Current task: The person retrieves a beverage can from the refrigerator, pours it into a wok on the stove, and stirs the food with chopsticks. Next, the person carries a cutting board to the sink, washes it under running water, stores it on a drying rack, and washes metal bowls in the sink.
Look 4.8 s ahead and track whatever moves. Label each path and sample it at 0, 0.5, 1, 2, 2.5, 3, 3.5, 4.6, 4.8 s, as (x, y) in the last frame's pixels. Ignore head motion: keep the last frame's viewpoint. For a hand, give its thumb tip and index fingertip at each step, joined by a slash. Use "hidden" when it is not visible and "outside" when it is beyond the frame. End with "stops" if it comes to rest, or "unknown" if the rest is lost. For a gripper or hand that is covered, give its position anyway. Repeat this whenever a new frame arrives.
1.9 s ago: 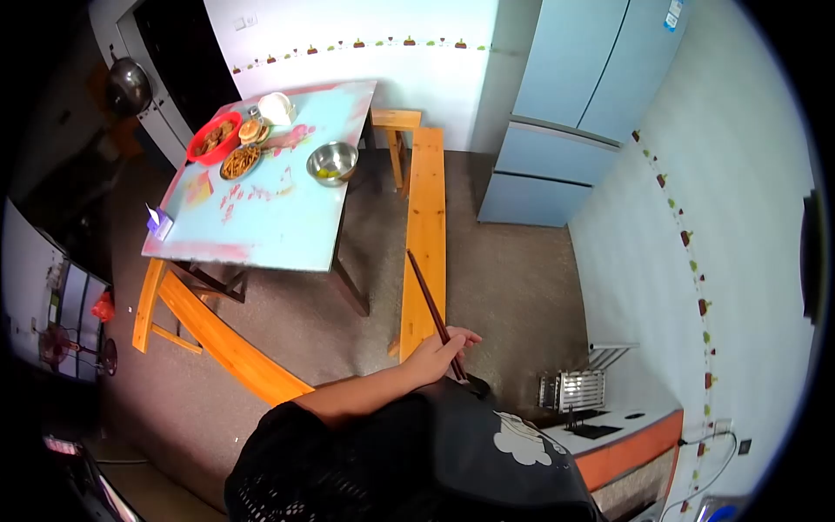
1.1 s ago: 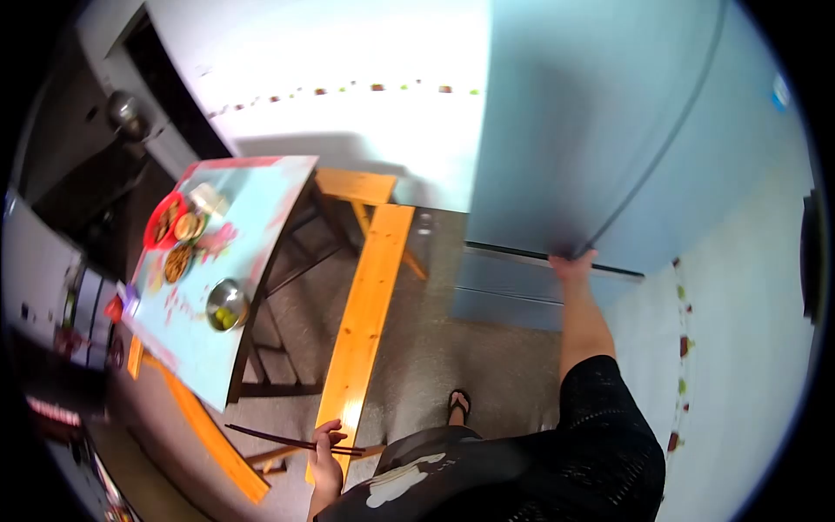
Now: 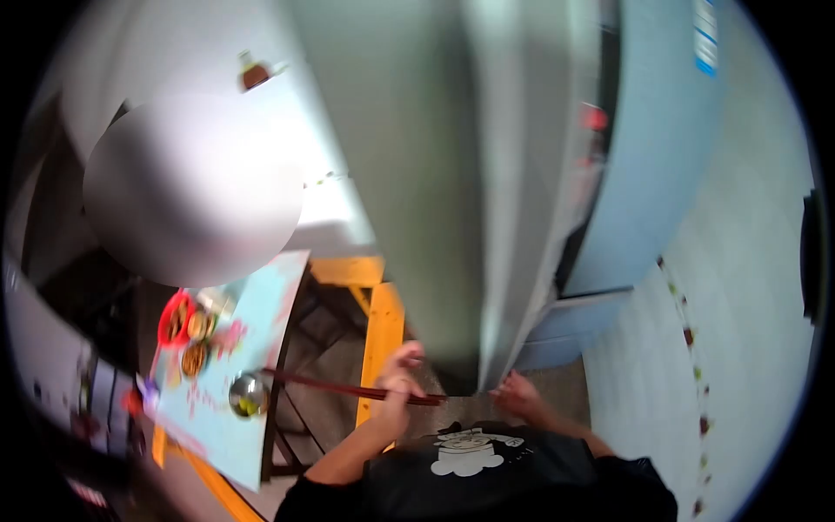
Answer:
pair of dark red chopsticks: (352, 389) (296, 350) (286, 335) (471, 340) (541, 300) (397, 519) outside hidden hidden
blue, red and gold beverage can: hidden (504, 37) (500, 32) (691, 317) (668, 278) (425, 503) hidden hidden hidden
pale blue left refrigerator door: (431, 183) (359, 145) (316, 133) (509, 147) (515, 181) (515, 181) hidden hidden hidden
left hand: (402, 381)/(421, 392) (329, 346)/(346, 362) (333, 333)/(343, 330) (512, 339)/(520, 360) (575, 294)/(581, 306) (440, 512)/(424, 506) outside unknown
right hand: (514, 373)/(500, 377) (550, 179)/(542, 180) (486, 39)/(508, 29) (652, 352)/(678, 297) (639, 323)/(648, 270) (451, 503)/(415, 471) unknown

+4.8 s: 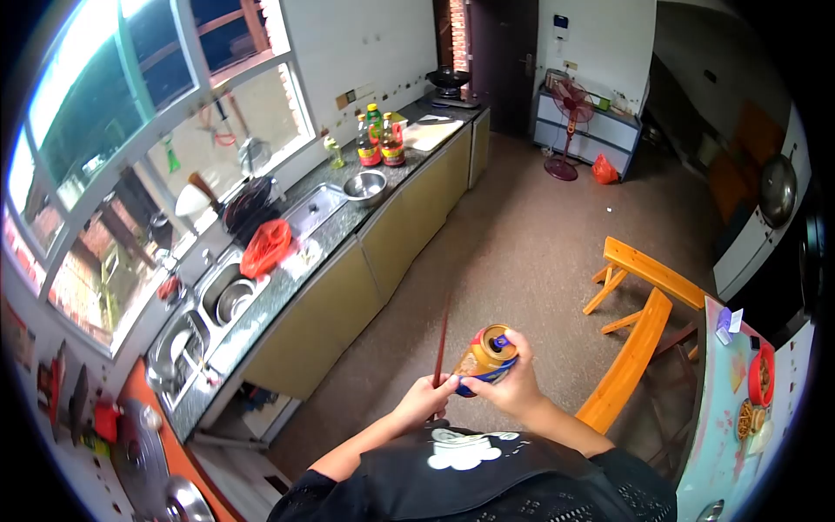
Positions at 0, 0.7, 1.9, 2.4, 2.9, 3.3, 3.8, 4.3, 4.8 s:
pair of dark red chopsticks: (440, 354) (511, 131) (438, 82) (449, 79) (441, 79) (437, 78) (441, 82) stops
blue, red and gold beverage can: (485, 359) (532, 127) (472, 62) (445, 68) (468, 53) (476, 61) (471, 69) (475, 57) (466, 65)
left hand: (457, 376)/(460, 389) (515, 135)/(517, 144) (440, 83)/(447, 86) (451, 78)/(456, 82) (444, 79)/(449, 83) (441, 78)/(447, 83) (444, 81)/(450, 86) stops
right hand: (467, 384)/(506, 334) (523, 123)/(531, 116) (475, 63)/(470, 56) (449, 68)/(445, 63) (465, 53)/(466, 50) (475, 61)/(474, 55) (475, 69)/(472, 63) (472, 55)/(473, 53) (469, 65)/(466, 58)

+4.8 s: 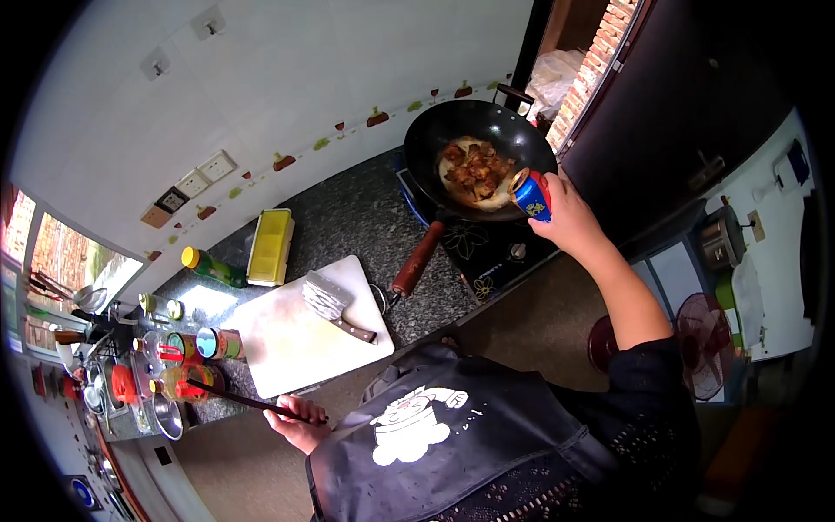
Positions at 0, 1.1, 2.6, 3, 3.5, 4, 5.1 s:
pair of dark red chopsticks: (256, 403) (230, 420) (258, 382) (356, 343) (539, 149) (495, 155) (494, 152)
blue, red and gold beverage can: (532, 196) (359, 298) (299, 243) stops
left hand: (260, 409)/(292, 411) (250, 418)/(276, 426) (289, 410)/(325, 367) (360, 371)/(404, 307) (360, 376)/(371, 357) (373, 385)/(385, 370) (340, 364)/(356, 354)
right hand: (535, 219)/(548, 177) (331, 345)/(331, 260) (309, 455)/(297, 440) (412, 411)/(398, 380) (547, 157)/(549, 149) (493, 151)/(499, 149) (493, 147)/(496, 147)

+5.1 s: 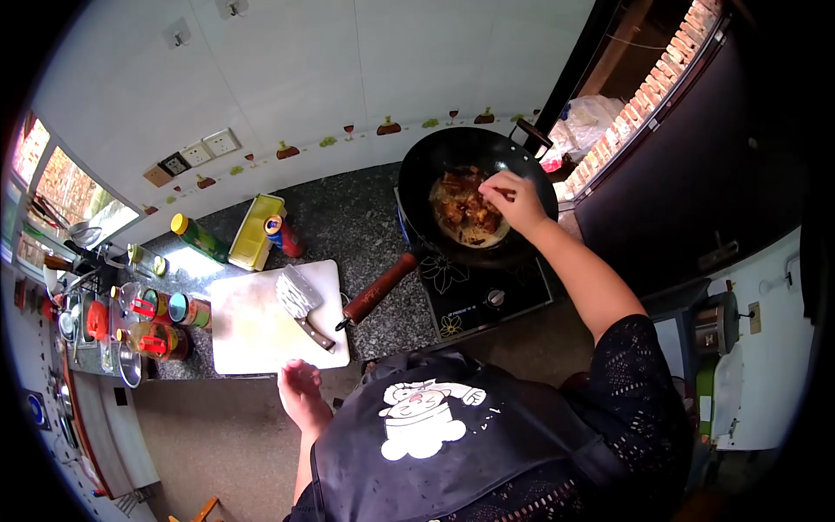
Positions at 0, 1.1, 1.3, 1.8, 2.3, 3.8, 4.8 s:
pair of dark red chopsticks: (485, 196) (501, 195) (486, 197) (498, 188) (501, 206) (540, 205) (526, 210)
right hand: (484, 190)/(488, 191) (503, 187)/(509, 193) (489, 192)/(495, 197) (503, 181)/(507, 184) (515, 203)/(518, 209) (552, 194)/(553, 201) (548, 192)/(546, 202)

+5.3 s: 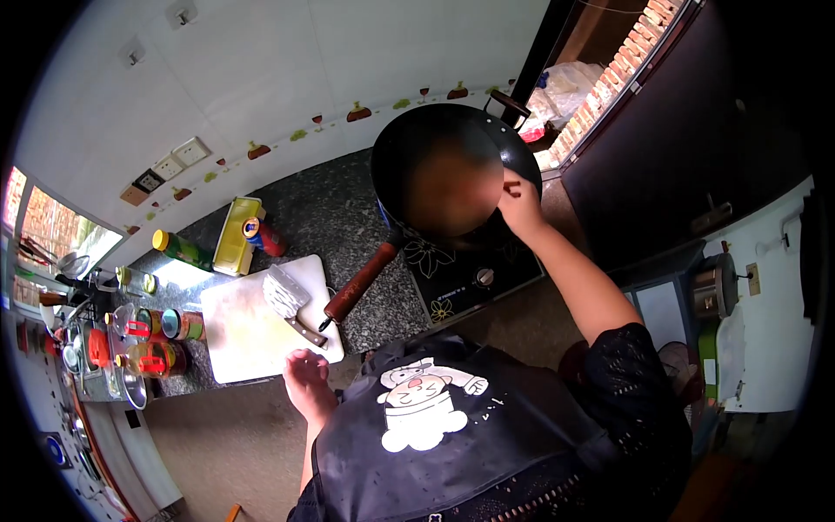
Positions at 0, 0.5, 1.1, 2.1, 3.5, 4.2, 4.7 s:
pair of dark red chopsticks: (501, 191) (514, 196) (506, 179) (487, 194) (493, 176) (472, 214) (521, 168)
left hand: (283, 362)/(301, 355) (284, 365)/(301, 359) (286, 366)/(304, 360) (277, 356)/(294, 351) (273, 358)/(291, 353) (274, 356)/(291, 352) (270, 368)/(286, 364)
right hand: (488, 183)/(489, 189) (521, 183)/(525, 194) (497, 171)/(502, 180) (490, 195)/(499, 194) (498, 167)/(502, 177) (479, 230)/(488, 224) (538, 144)/(539, 154)

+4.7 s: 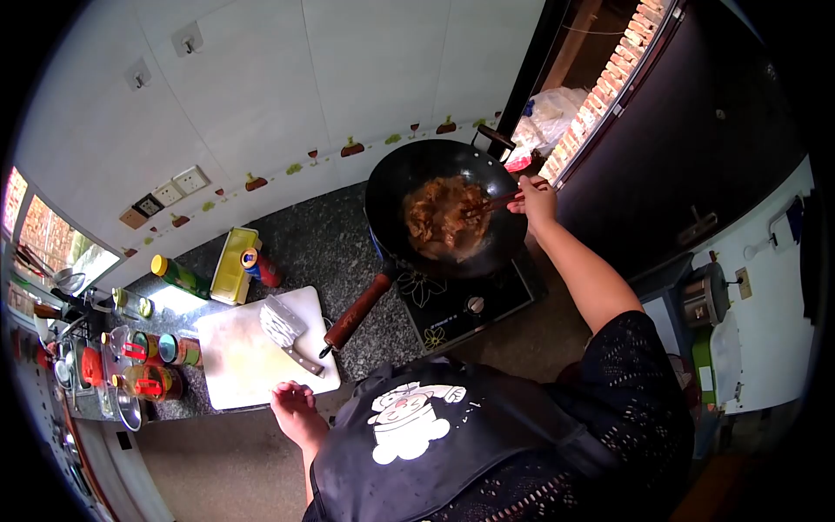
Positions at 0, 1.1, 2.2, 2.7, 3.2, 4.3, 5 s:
pair of dark red chopsticks: (506, 200) (492, 206) (476, 222) (497, 203) (494, 224) (493, 240) (505, 241)
right hand: (522, 176)/(523, 185) (501, 200)/(503, 204) (479, 217)/(484, 222) (504, 192)/(502, 198) (502, 211)/(503, 216) (503, 235)/(506, 241) (514, 229)/(519, 238)

